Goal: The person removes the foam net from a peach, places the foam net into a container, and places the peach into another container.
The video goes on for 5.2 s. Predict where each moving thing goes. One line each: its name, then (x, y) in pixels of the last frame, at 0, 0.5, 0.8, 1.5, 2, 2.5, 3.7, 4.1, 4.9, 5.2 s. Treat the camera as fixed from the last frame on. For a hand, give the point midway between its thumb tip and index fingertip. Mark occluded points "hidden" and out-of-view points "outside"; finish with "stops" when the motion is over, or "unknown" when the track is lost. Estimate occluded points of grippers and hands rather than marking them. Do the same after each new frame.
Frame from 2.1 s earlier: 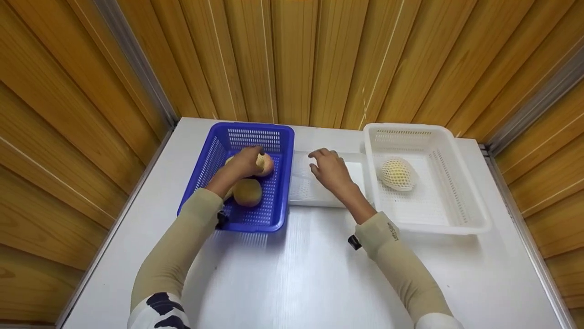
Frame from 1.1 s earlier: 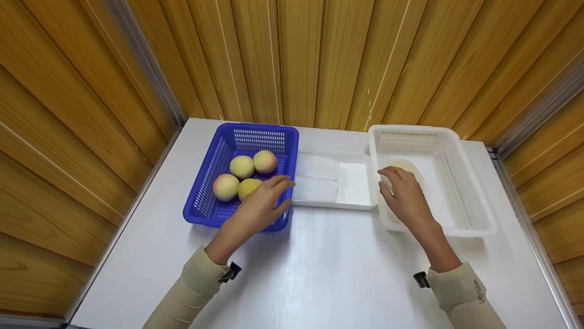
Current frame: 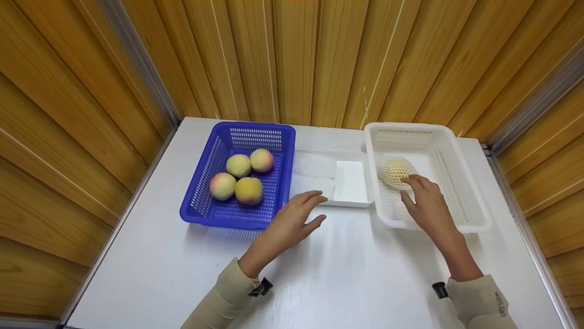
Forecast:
left hand: (331, 211) (336, 204) (344, 210) (369, 220) (377, 217) (388, 212) (389, 203) stops
right hand: (407, 189) (412, 190) (414, 190) (409, 186) (406, 189) (404, 187) (408, 172) (409, 170) (399, 160) (397, 161)

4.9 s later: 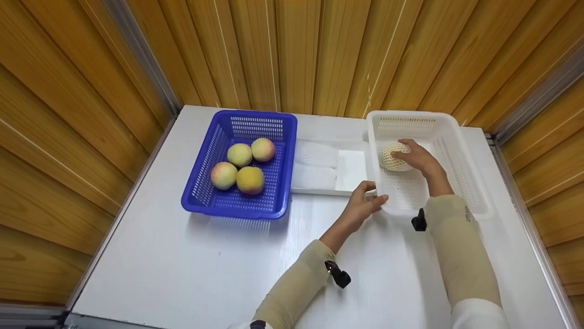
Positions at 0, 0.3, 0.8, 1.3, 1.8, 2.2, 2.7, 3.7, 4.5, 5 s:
yellow peach: (394, 156) (393, 156) (390, 154) (389, 156) (393, 156) (394, 157) (395, 146) (397, 138) (377, 156) (354, 179)
white foam net: (395, 157) (394, 157) (391, 155) (389, 157) (393, 158) (393, 159) (393, 147) (395, 138) (374, 156) (350, 178)
left hand: (390, 194) (390, 194) (389, 194) (390, 194) (390, 194) (389, 196) (387, 193) (381, 190) (340, 190) (324, 200)
right hand: (402, 149) (400, 151) (390, 149) (386, 150) (390, 160) (392, 162) (394, 150) (396, 142) (374, 159) (351, 186)

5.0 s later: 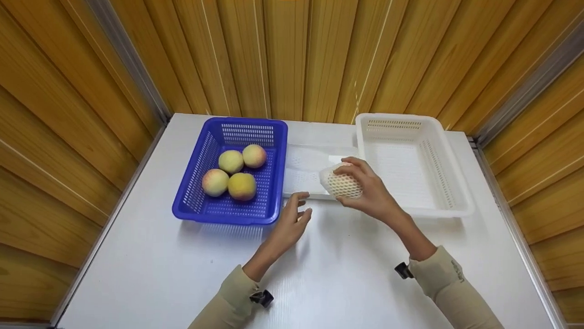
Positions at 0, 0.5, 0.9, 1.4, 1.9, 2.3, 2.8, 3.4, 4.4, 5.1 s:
yellow peach: (344, 183) (325, 214) (322, 224) (333, 215) (321, 222) (318, 218) (318, 219) (323, 217) (325, 209) (322, 204)
white foam net: (340, 182) (322, 213) (318, 223) (330, 214) (318, 222) (316, 218) (314, 219) (320, 217) (320, 211) (319, 206)
left hand: (316, 204) (307, 219) (305, 221) (303, 224) (306, 222) (304, 223) (301, 228) (311, 228) (322, 215) (321, 212)
right hand: (341, 189) (327, 225) (325, 237) (338, 222) (325, 221) (324, 218) (322, 221) (325, 219) (330, 210) (328, 206)

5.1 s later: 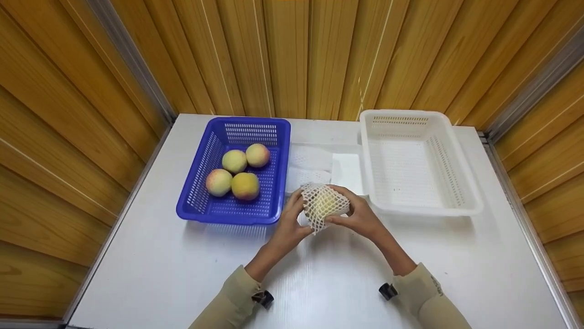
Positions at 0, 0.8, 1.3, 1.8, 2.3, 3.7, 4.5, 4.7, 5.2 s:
yellow peach: (325, 204) (319, 206) (311, 207) (301, 201) (286, 198) (275, 187) (271, 184) stops
white foam net: (322, 206) (322, 205) (325, 206) (339, 197) (344, 192) (348, 176) (345, 170) (344, 170) (341, 165)
left hand: (323, 211) (320, 211) (315, 212) (306, 207) (291, 203) (281, 192) (277, 189) stops
right hand: (331, 206) (334, 204) (340, 204) (357, 195) (363, 191) (366, 179) (357, 174) (356, 173) (351, 165)

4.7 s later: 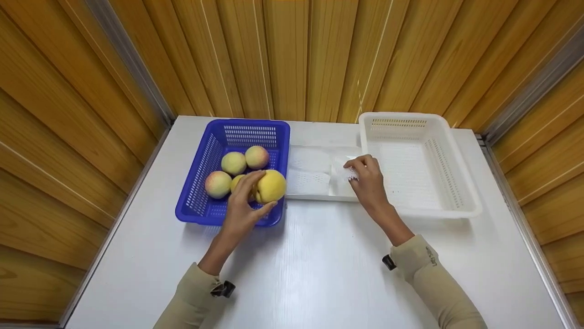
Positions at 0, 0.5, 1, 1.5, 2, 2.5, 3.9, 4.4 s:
yellow peach: (269, 186) (268, 184) (267, 184) (264, 181) (260, 170) (260, 160) (268, 167) hidden
white foam net: (343, 172) (340, 167) (332, 166) (313, 161) stops
left hand: (275, 191) (273, 189) (273, 189) (269, 185) (264, 174) (265, 163) (277, 169) unknown
right hand: (355, 175) (351, 168) (344, 167) (339, 183) (339, 187) (339, 184) (320, 202) unknown

